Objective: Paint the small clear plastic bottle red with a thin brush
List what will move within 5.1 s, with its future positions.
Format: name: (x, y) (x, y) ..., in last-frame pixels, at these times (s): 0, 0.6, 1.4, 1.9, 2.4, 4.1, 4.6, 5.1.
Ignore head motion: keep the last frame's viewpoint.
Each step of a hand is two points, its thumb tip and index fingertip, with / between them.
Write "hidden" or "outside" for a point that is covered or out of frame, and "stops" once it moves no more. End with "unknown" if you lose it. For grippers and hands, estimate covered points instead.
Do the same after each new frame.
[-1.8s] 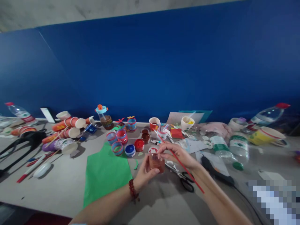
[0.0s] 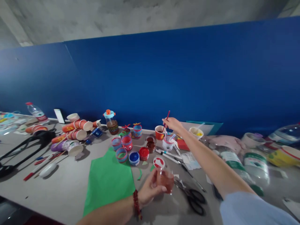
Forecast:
clear plastic bottle section painted reddish brown: (165, 180) (166, 180) (166, 180) (165, 180) (165, 180) (162, 173) (168, 181) (179, 180)
thin red paintbrush: (166, 122) hidden hidden hidden hidden (174, 126) stops
left hand: (165, 190)/(165, 173) (166, 190)/(166, 174) (166, 189)/(165, 172) (167, 189)/(166, 172) (167, 189)/(166, 172) (162, 182)/(162, 167) (165, 197)/(164, 166) (134, 188)/(154, 147)

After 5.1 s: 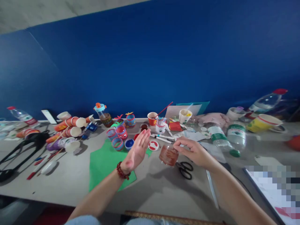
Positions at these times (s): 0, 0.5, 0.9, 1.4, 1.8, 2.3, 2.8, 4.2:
clear plastic bottle section painted reddish brown: (169, 155) (168, 158) (172, 161) (180, 163) (170, 159) (165, 165) (162, 166) (165, 160)
left hand: (126, 165)/(145, 131) (155, 196)/(148, 140) (136, 180)/(142, 134) (124, 154)/(132, 133) (126, 161)/(129, 137) (157, 198)/(149, 142) (163, 194)/(154, 142) (156, 197)/(148, 141)
right hand: (175, 145)/(176, 151) (175, 150)/(176, 156) (178, 151)/(179, 158) (188, 155)/(189, 162) (178, 149)/(179, 156) (173, 151)/(174, 157) (168, 151)/(169, 157) (169, 154)/(169, 159)

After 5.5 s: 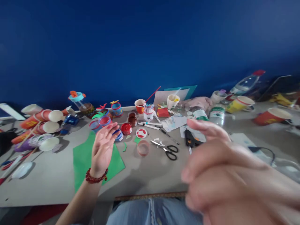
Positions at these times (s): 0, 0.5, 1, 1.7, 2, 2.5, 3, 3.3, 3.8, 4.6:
left hand: (111, 139)/(110, 127) (120, 138)/(121, 128) (121, 139)/(123, 128) (117, 140)/(117, 132) (108, 139)/(109, 131) (115, 144)/(116, 136) (115, 145)/(116, 136) (114, 144)/(116, 136) (117, 143)/(119, 135) (116, 144)/(119, 136)

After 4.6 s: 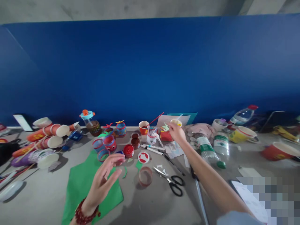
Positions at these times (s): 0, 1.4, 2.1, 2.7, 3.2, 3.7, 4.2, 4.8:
small pale green paper scrap: (165, 128) (155, 174) (154, 173) (164, 180) (158, 185) (158, 193) (158, 201) hidden
left hand: (119, 169)/(122, 160) (155, 171)/(157, 174) (152, 170)/(151, 184) (158, 184)/(155, 182) (158, 190)/(155, 169) (155, 189)/(162, 182) (151, 190)/(142, 198) (150, 195)/(159, 195)
right hand: (166, 127)/(166, 125) (162, 179)/(155, 170) (153, 176)/(151, 172) (168, 180)/(168, 186) (158, 188)/(159, 184) (154, 190)/(156, 190) (160, 203)/(163, 199) (153, 204)/(152, 192)

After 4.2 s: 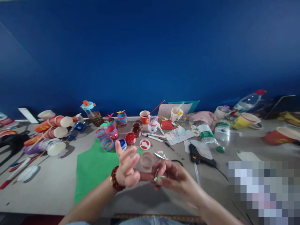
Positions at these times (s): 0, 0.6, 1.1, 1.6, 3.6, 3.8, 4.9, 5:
small pale green paper scrap: (157, 179) hidden hidden (140, 171) hidden hidden hidden hidden
left hand: (151, 170)/(142, 176) (150, 174)/(158, 173) (136, 161)/(135, 170) (140, 165)/(136, 172) unknown
right hand: (159, 180)/(161, 177) (152, 180)/(152, 171) (145, 175)/(143, 165) (140, 182)/(136, 168) (174, 153)/(173, 153) (168, 156)/(166, 157) (111, 155)/(108, 140) (132, 143)/(130, 136)

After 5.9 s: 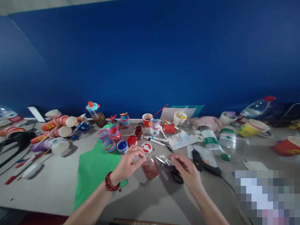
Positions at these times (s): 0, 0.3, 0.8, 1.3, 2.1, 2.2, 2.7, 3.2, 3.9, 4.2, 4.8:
clear plastic bottle section painted reddish brown: (151, 167) (150, 164) (151, 160) (151, 161) (152, 160) (152, 161) (150, 161) (152, 166) (132, 142) hidden hidden
left hand: (146, 157)/(144, 162) (142, 152)/(141, 157) (141, 153)/(141, 157) (141, 154)/(143, 156) (142, 154)/(143, 155) (142, 154)/(143, 156) (143, 155)/(142, 158) (144, 158)/(144, 161) (128, 144)/(131, 145) (126, 127)/(129, 130) (128, 130)/(130, 132)
right hand: (172, 157)/(169, 161) (169, 163)/(169, 165) (160, 167)/(160, 172) (158, 169)/(159, 175) (156, 171)/(157, 177) (156, 170)/(157, 177) (164, 163)/(166, 171) (159, 109)/(161, 108) unknown

